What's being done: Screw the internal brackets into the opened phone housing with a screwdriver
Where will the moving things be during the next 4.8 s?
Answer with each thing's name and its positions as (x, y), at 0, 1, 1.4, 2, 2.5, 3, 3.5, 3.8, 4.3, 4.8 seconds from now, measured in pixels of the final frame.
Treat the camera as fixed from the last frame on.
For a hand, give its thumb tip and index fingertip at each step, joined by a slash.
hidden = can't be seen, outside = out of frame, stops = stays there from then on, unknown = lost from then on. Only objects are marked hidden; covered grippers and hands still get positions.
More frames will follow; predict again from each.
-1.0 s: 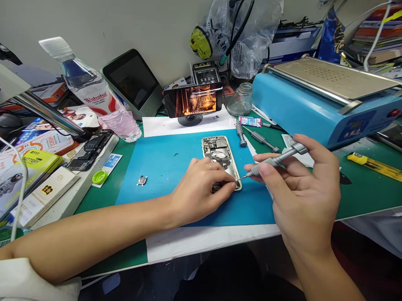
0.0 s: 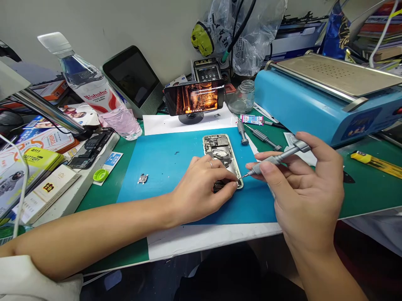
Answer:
gray precision screwdriver: (278, 159) (280, 158) (279, 160) (269, 162) (265, 163) (252, 167) (251, 167) (251, 168) (251, 167) (252, 165)
left hand: (236, 182)/(239, 186) (232, 181)/(235, 183) (231, 180)/(233, 185) (230, 180)/(231, 186) (229, 180)/(230, 187) (231, 180)/(230, 186) (231, 180)/(230, 186) (231, 180)/(230, 187) (231, 180)/(231, 187) (230, 180)/(231, 183)
right hand: (260, 162)/(297, 133) (258, 162)/(301, 132) (257, 163)/(300, 133) (246, 168)/(284, 136) (246, 170)/(279, 137) (254, 173)/(258, 146) (255, 170)/(257, 145) (257, 172)/(259, 146) (260, 173)/(259, 145) (251, 174)/(261, 145)

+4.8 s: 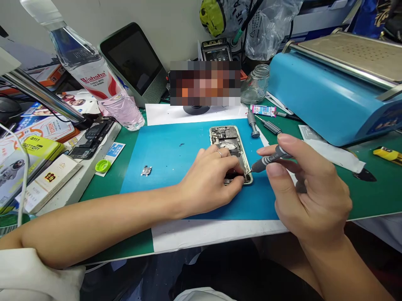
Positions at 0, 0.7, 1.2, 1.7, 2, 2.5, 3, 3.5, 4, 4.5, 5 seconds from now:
gray precision screwdriver: (270, 159) (273, 158) (280, 159) (280, 159) (278, 159) (279, 161) (285, 160) (288, 158) (298, 155) (312, 152) (304, 152)
left hand: (240, 175)/(240, 178) (248, 179)/(242, 172) (253, 194)/(247, 189) (248, 219)/(249, 182) (246, 223)/(242, 181) (246, 215)/(242, 180) (244, 214)/(239, 179) (244, 214)/(237, 178) (243, 215)/(239, 180) (241, 213)/(240, 185) (240, 208)/(242, 182)
right hand: (266, 169)/(287, 136) (263, 168)/(286, 133) (271, 166)/(288, 130) (267, 168)/(291, 131) (262, 170)/(296, 131) (261, 176)/(299, 137) (261, 171)/(304, 130) (265, 167)/(316, 125) (273, 165)/(329, 124) (289, 153)/(302, 146) (286, 150)/(294, 145)

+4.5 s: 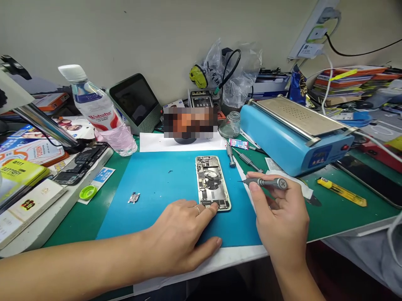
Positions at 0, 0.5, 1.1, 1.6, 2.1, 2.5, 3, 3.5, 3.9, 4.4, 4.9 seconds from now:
gray precision screwdriver: (266, 182) (261, 182) (267, 182) (253, 187) (244, 188) stops
left hand: (218, 237)/(219, 209) (218, 233)/(220, 207) (213, 216)/(216, 207) (210, 204)/(217, 199) (212, 204)/(217, 203) (212, 200)/(213, 209) (212, 200)/(212, 211) (212, 202)/(212, 211) stops
right hand: (251, 182)/(259, 177) (249, 180)/(255, 176) (252, 182)/(278, 161) (240, 187)/(264, 165) (238, 187)/(256, 165) stops

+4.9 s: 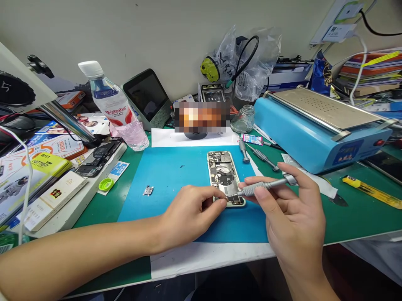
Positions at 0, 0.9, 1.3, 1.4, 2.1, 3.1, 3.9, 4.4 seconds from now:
gray precision screwdriver: (264, 186) (263, 185) (263, 186) (263, 186) (262, 186) (262, 186) (263, 186) (283, 183)
left hand: (225, 200)/(229, 207) (224, 200)/(230, 206) (224, 199)/(229, 206) (224, 199)/(229, 206) (224, 199)/(228, 205) (224, 201)/(232, 204) (224, 200)/(231, 198) (228, 218)/(235, 200)
right hand: (258, 184)/(276, 164) (256, 186)/(274, 163) (255, 186)/(274, 164) (255, 186)/(275, 163) (255, 186)/(274, 164) (254, 186)/(272, 164) (254, 186)/(275, 163) (267, 184)/(306, 153)

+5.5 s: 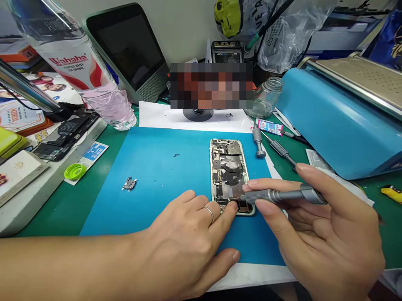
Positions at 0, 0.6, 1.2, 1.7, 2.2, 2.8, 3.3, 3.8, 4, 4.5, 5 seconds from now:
gray precision screwdriver: (280, 196) (278, 197) (281, 197) (315, 194) (285, 202) (286, 199) (287, 200) (287, 200) (285, 199) stops
left hand: (239, 251)/(239, 206) (241, 254)/(238, 203) (239, 255)/(238, 206) (233, 218)/(235, 200) (229, 214)/(240, 209) (229, 216)/(241, 212) (229, 219)/(239, 218) (231, 214)/(235, 216) (231, 214)/(234, 219) (231, 216)/(232, 224) (230, 215)/(231, 224)
right hand: (258, 200)/(294, 162) (253, 200)/(296, 162) (256, 200)/(297, 161) (294, 194)/(334, 152) (292, 198)/(307, 160) (291, 194)/(309, 159) (289, 194)/(310, 159) (289, 196)/(307, 160) (288, 196)/(306, 159) (285, 195)/(306, 160) (283, 195)/(304, 160)

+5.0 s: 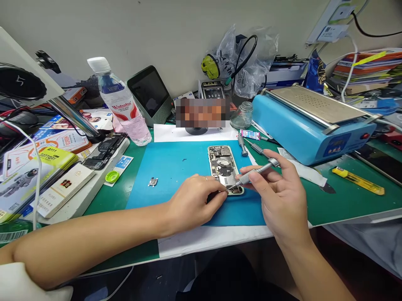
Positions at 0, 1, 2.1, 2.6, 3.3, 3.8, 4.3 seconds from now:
gray precision screwdriver: (254, 174) (262, 162) (246, 173) (232, 175) (229, 172) stops
left hand: (226, 192)/(228, 199) (230, 210)/(233, 192) (230, 207)/(231, 193) (230, 208)/(224, 201) (230, 208)/(228, 195) (230, 208)/(229, 195) (230, 208)/(226, 201)
right hand: (251, 170)/(262, 151) (255, 161)/(268, 140) (239, 183)/(248, 152) (233, 180)/(226, 153) (238, 172)/(229, 149) (238, 173)/(225, 148) (239, 179)/(228, 150)

